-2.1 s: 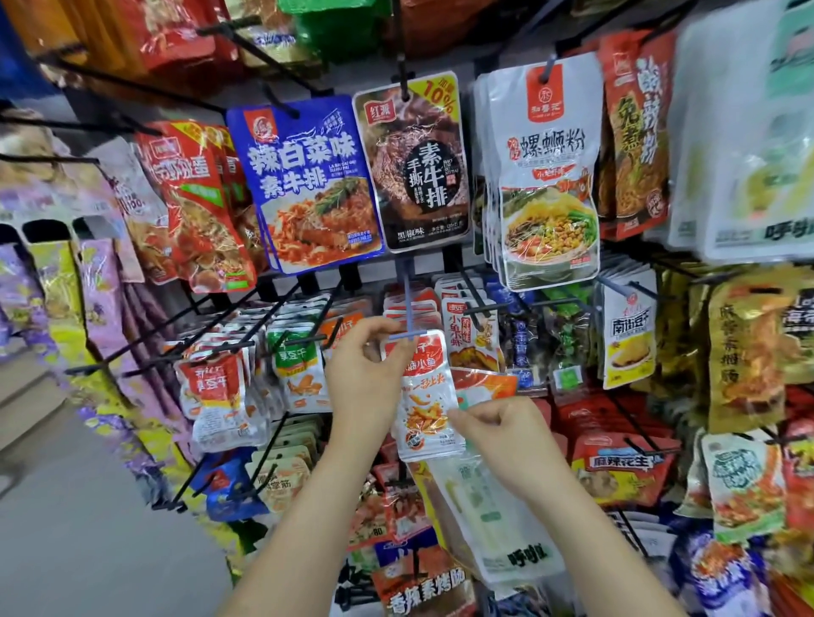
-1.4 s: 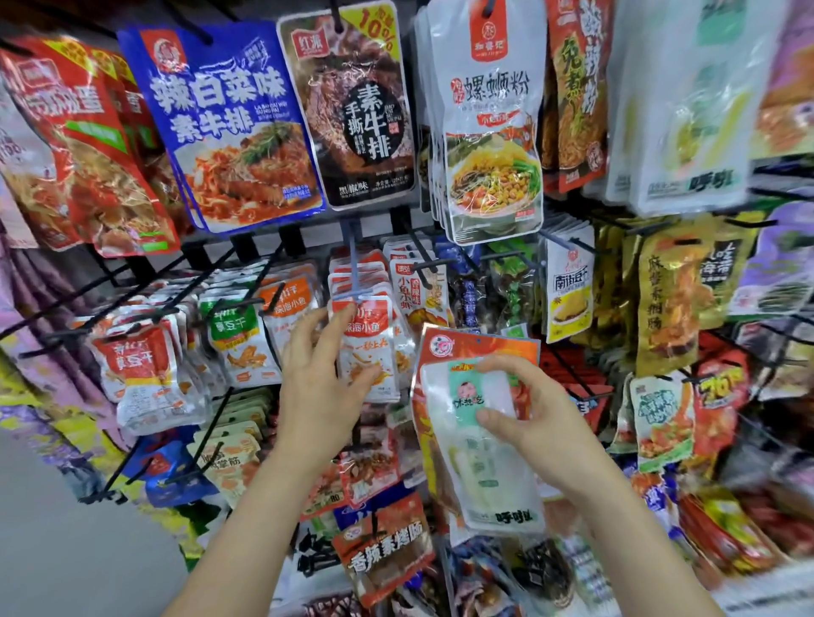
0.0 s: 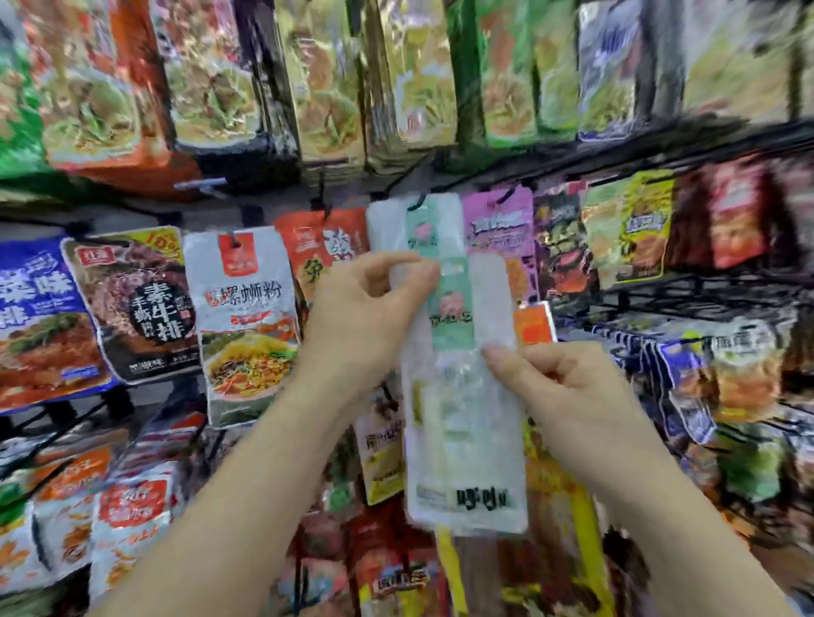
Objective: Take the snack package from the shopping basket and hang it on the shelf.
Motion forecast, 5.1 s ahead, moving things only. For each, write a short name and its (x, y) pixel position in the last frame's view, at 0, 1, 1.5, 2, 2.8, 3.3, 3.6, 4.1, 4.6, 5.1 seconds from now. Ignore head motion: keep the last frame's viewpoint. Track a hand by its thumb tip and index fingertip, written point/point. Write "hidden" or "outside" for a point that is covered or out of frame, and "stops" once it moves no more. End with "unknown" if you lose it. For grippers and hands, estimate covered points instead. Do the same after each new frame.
orange and yellow snack package: (534, 483) (491, 390) (606, 373) outside outside outside outside (625, 614) (608, 605) (590, 612)
long white and pale green snack packet: (460, 392) (414, 302) (397, 283) (397, 283) hidden hidden hidden hidden hidden hidden
left hand: (441, 265)/(434, 267) (401, 227)/(397, 180) (494, 319)/(491, 277) outside outside (617, 599)/(627, 597) (623, 601)/(631, 597) (606, 580)/(610, 579) (599, 583)/(556, 544) (602, 601)/(546, 557)
right hand: (486, 336)/(503, 391) (466, 292)/(479, 321) (625, 352)/(649, 249) outside outside (639, 607)/(627, 611) (648, 605)/(635, 605) (634, 587)/(626, 602) (605, 567)/(607, 541) (590, 577)/(586, 559)

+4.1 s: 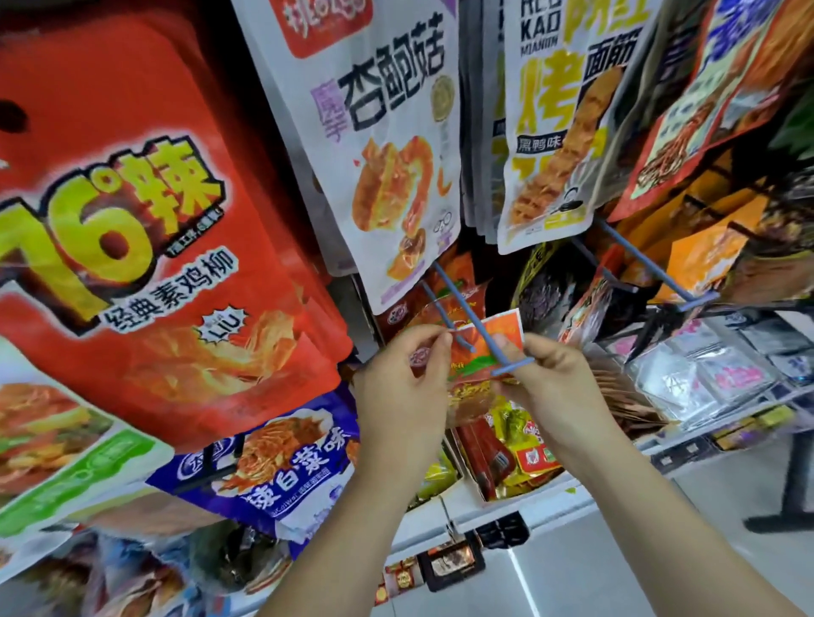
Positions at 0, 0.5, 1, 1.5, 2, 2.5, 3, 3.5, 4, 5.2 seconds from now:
orange and yellow snack package: (473, 375) (458, 358) (441, 362) (445, 362) (450, 380) (450, 390) stops
blue and white snack package: (277, 468) (277, 468) (277, 468) (277, 468) (277, 468) (298, 464) (308, 470) (319, 480) (306, 443) (313, 441)
left hand: (445, 332)/(455, 330) (447, 332)/(369, 278) (449, 355)/(373, 298) (439, 350)/(369, 308) (444, 382)/(360, 341) (339, 521)/(241, 484) (334, 530)/(282, 468) (273, 489)/(215, 447) (192, 437)/(188, 380) (267, 466)/(201, 443)
right hand: (495, 339)/(480, 359) (463, 308)/(478, 266) (446, 321)/(445, 297) (461, 333)/(468, 286) (469, 367)/(496, 302) (334, 493)/(335, 425) (335, 529)/(324, 424) (240, 480)/(174, 449) (249, 422)/(192, 383) (248, 441)/(211, 384)

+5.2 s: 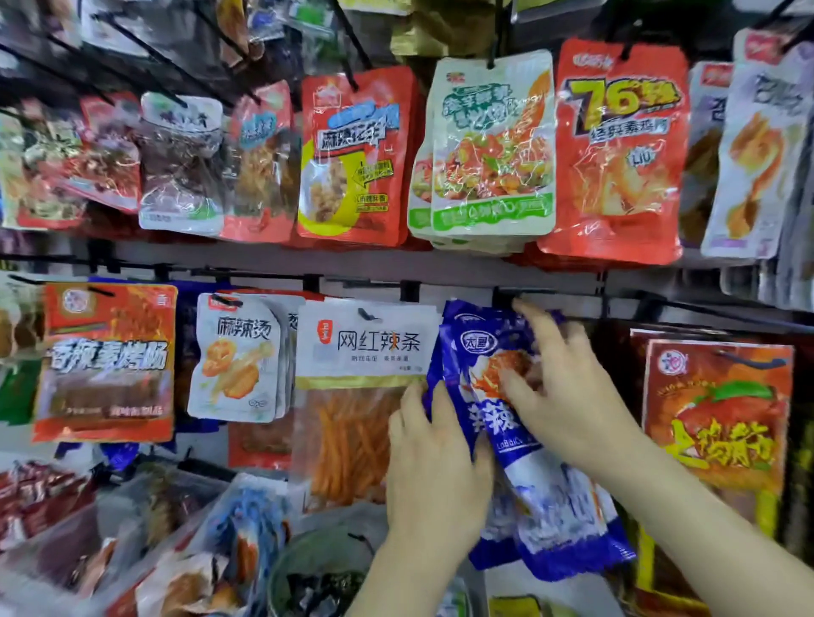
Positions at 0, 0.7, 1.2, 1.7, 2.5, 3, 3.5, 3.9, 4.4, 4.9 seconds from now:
blue and white snack package: (528, 439) (533, 439) (520, 446) (535, 455) (531, 454) (541, 457) (529, 473) (524, 464) (538, 466) (526, 454)
left hand: (482, 424)/(443, 369) (460, 442)/(470, 397) (466, 419)/(500, 410) (526, 443)/(502, 424) (429, 392)/(449, 357) (435, 376)/(449, 363) (432, 412)/(469, 428) (519, 436)/(496, 394) (544, 482)/(459, 367) (547, 531)/(507, 413)
right hand: (501, 364)/(508, 300) (505, 353)/(523, 316) (443, 363)/(490, 286) (573, 386)/(552, 389) (529, 416)/(545, 364) (550, 403)/(559, 360) (563, 421)/(580, 370) (559, 416)/(578, 361) (565, 451)/(615, 375) (564, 446)/(609, 355)

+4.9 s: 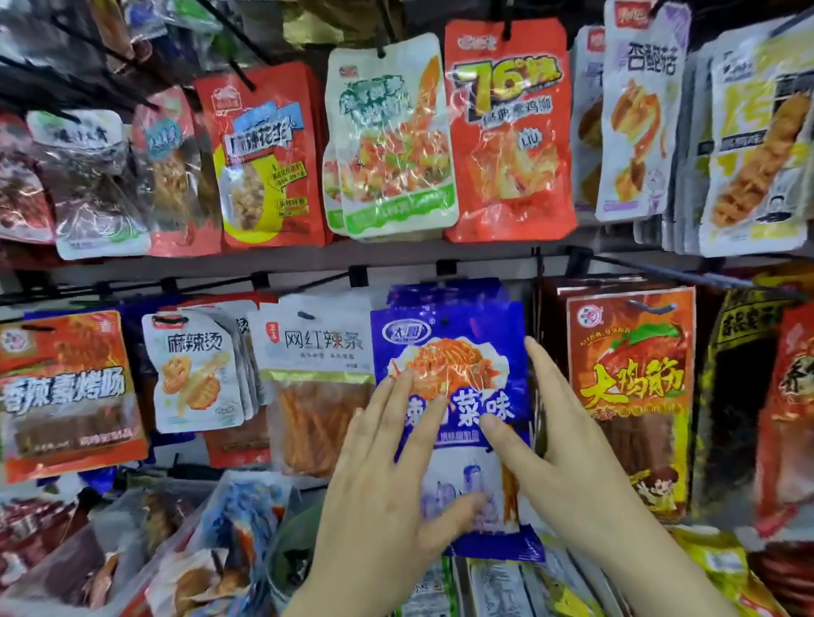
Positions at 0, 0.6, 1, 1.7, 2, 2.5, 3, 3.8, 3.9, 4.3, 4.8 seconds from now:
blue and white snack package: (455, 426) (457, 397) stops
left hand: (481, 485)/(443, 389) outside outside outside outside outside outside outside outside outside outside
right hand: (484, 416)/(524, 325) outside outside outside outside outside outside outside outside outside outside

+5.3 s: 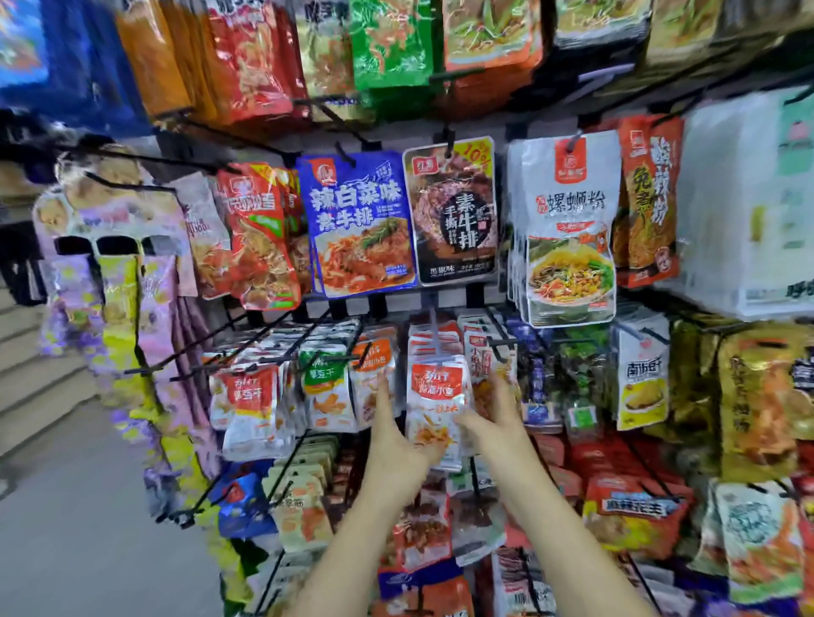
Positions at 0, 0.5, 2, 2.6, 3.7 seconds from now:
left hand: (445, 443)/(386, 371) (448, 440)/(398, 357) (443, 418)/(417, 333) (410, 323)/(438, 335) (450, 445)/(421, 367)
right hand: (451, 412)/(484, 359) (433, 404)/(466, 338) (438, 317)/(434, 303) (462, 325)/(452, 322) (431, 419)/(449, 365)

